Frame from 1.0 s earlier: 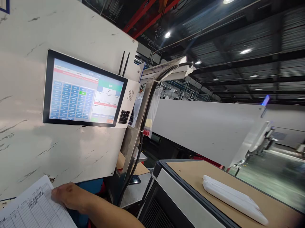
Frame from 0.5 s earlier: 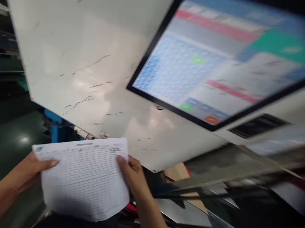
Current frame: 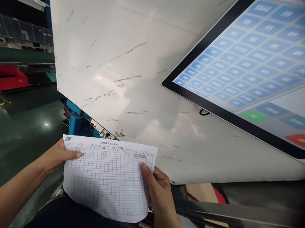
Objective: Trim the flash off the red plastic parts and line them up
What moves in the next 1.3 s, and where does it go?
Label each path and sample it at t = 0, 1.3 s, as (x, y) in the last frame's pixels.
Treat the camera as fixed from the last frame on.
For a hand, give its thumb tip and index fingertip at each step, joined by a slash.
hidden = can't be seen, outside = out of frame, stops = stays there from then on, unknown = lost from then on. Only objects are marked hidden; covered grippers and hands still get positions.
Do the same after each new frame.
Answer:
white printed paper form: (109, 177) (107, 171)
right hand: (141, 163)/(134, 160) (148, 167)/(141, 164)

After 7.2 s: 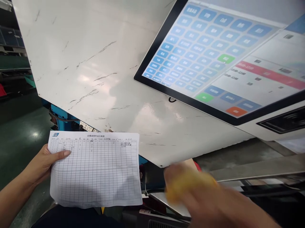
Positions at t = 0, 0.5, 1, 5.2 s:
white printed paper form: (94, 170) (97, 168) (107, 168) hidden
left hand: (72, 148)/(73, 142) (74, 148)/(76, 140) (85, 150)/(86, 144) unknown

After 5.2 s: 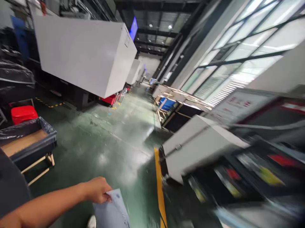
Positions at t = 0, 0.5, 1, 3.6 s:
white printed paper form: (112, 212) (98, 118) (82, 101) outside
left hand: (115, 208)/(106, 204) (91, 116)/(91, 122) (76, 98)/(75, 101) unknown

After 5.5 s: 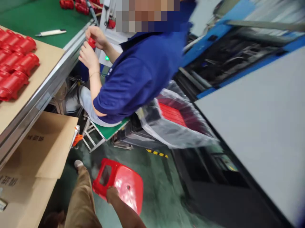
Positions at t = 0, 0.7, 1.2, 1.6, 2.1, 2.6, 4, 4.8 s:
cream-handled trimming knife: hidden hidden outside outside (2, 192) outside outside outside

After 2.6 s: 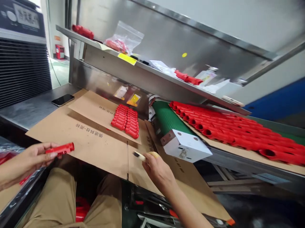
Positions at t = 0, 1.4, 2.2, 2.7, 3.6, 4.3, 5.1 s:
red plastic tube part: (60, 149) (84, 181) (85, 178) (82, 177) (81, 179) stops
cream-handled trimming knife: (144, 158) (110, 190) (126, 203) (119, 203) (121, 205) (117, 207) (126, 206)
left hand: (59, 151)/(60, 146) (84, 173)/(78, 173) (87, 169)/(80, 167) (85, 170)/(79, 164) (82, 171)/(81, 165) (81, 172)/(80, 165) (84, 172)/(82, 166)
right hand: (145, 159)/(142, 158) (93, 189)/(91, 193) (106, 195)/(104, 186) (97, 200)/(96, 192) (97, 202)/(95, 193) (93, 204)/(89, 198) (105, 189)/(102, 183)

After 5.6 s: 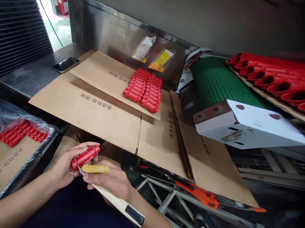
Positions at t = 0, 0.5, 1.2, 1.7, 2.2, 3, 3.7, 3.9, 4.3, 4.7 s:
red plastic tube part: (85, 157) (86, 156) (82, 149) (82, 150) (83, 150) (83, 149) (83, 151) stops
cream-handled trimming knife: (112, 199) (108, 204) (118, 194) (121, 195) (120, 196) (128, 187) (121, 192) (120, 192) (139, 189) (122, 194)
left hand: (90, 147)/(97, 144) (91, 149)/(96, 146) (82, 147)/(78, 143) (81, 148)/(77, 144) (82, 149)/(76, 142) (82, 149)/(78, 141) (82, 149)/(78, 144) (82, 150)/(77, 143) (82, 147)/(79, 143) (83, 152)/(79, 146)
right hand: (86, 185)/(81, 178) (87, 181)/(81, 178) (99, 171)/(97, 162) (101, 171)/(98, 165) (100, 171)/(97, 167) (108, 206)/(103, 194) (100, 173)/(97, 165) (101, 171)/(99, 166) (114, 163)/(111, 159) (99, 174)/(96, 166)

